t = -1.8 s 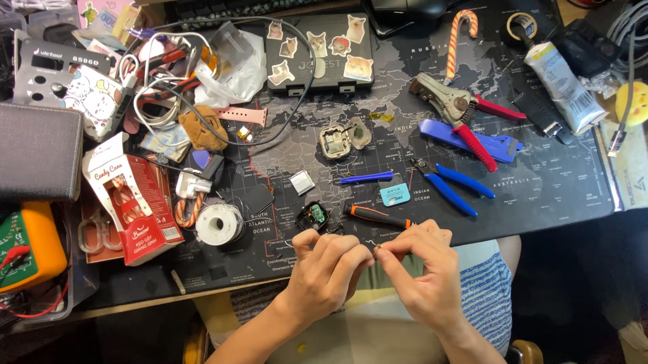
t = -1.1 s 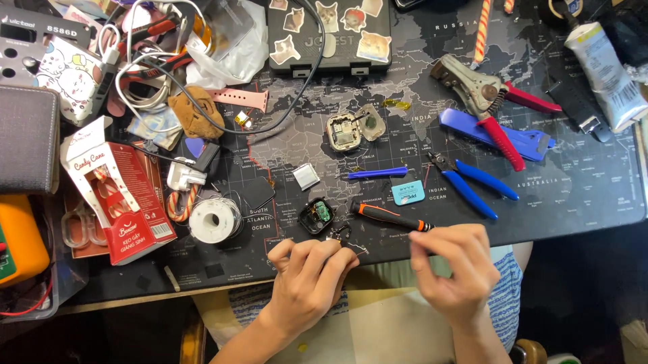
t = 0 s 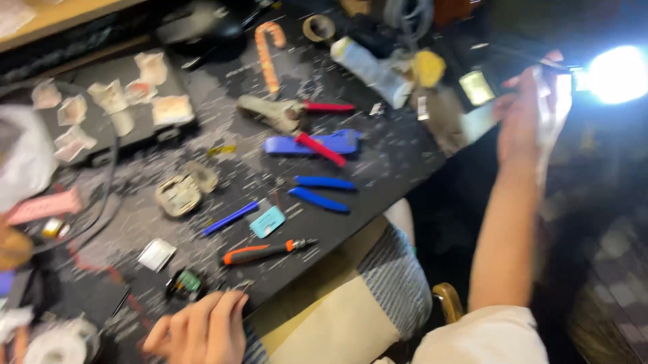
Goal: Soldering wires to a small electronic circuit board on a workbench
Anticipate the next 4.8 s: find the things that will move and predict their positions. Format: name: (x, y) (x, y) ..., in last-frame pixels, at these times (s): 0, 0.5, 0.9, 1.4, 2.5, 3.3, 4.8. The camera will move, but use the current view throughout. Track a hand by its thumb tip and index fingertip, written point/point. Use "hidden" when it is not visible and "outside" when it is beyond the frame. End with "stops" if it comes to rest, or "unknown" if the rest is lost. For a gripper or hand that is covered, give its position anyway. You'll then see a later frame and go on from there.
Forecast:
black soldering iron: (542, 63) (443, 159) (345, 254) (338, 258) (347, 254) (349, 239) (229, 291)
small silver battery: hidden hidden hidden hidden hidden (202, 309) (178, 327)
left hand: (239, 295)/(238, 297) (236, 291)/(235, 294) (230, 288)/(233, 294) (234, 287)/(235, 297) (243, 290)/(240, 293) (186, 323)/(189, 319) outside/(174, 356)

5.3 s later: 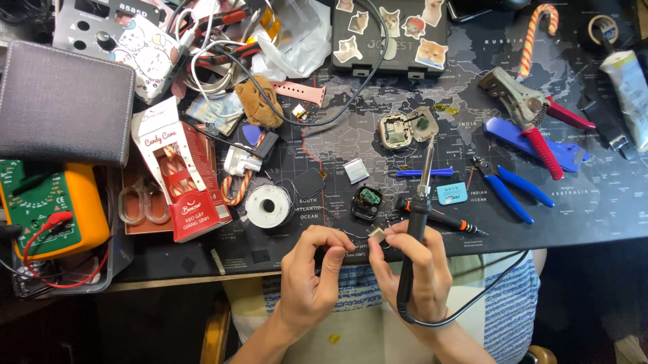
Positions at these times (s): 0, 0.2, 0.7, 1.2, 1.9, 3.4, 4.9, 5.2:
black soldering iron: (415, 231) (434, 245) outside outside outside (507, 326) (479, 332) (489, 318)
small silver battery: (378, 235) (381, 239) (392, 339) outside outside (444, 337) (431, 321) (440, 304)
left hand: (339, 247)/(342, 248) (341, 253)/(343, 255) (347, 323)/(354, 313) outside/(368, 356) outside outside/(409, 363) (404, 321)/(409, 309) (348, 256)/(344, 259)
right hand: (373, 238)/(392, 239) (385, 249)/(412, 267) outside/(433, 357) outside outside (462, 340)/(502, 336) (426, 328)/outside (437, 307)/(475, 348)

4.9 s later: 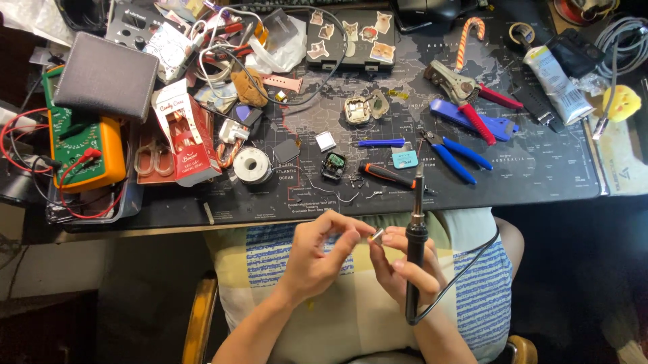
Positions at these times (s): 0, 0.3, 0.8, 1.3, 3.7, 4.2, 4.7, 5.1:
small silver battery: (378, 236) (387, 225) (382, 232) (379, 241) hidden hidden hidden hidden
left hand: (354, 232)/(362, 230) (316, 195)/(313, 199) (298, 183)/(292, 187) (305, 204)/(298, 195) unknown
right hand: (377, 247)/(403, 267) (388, 234)/(413, 254) (380, 239)/(408, 253) (378, 248)/(407, 264) unknown

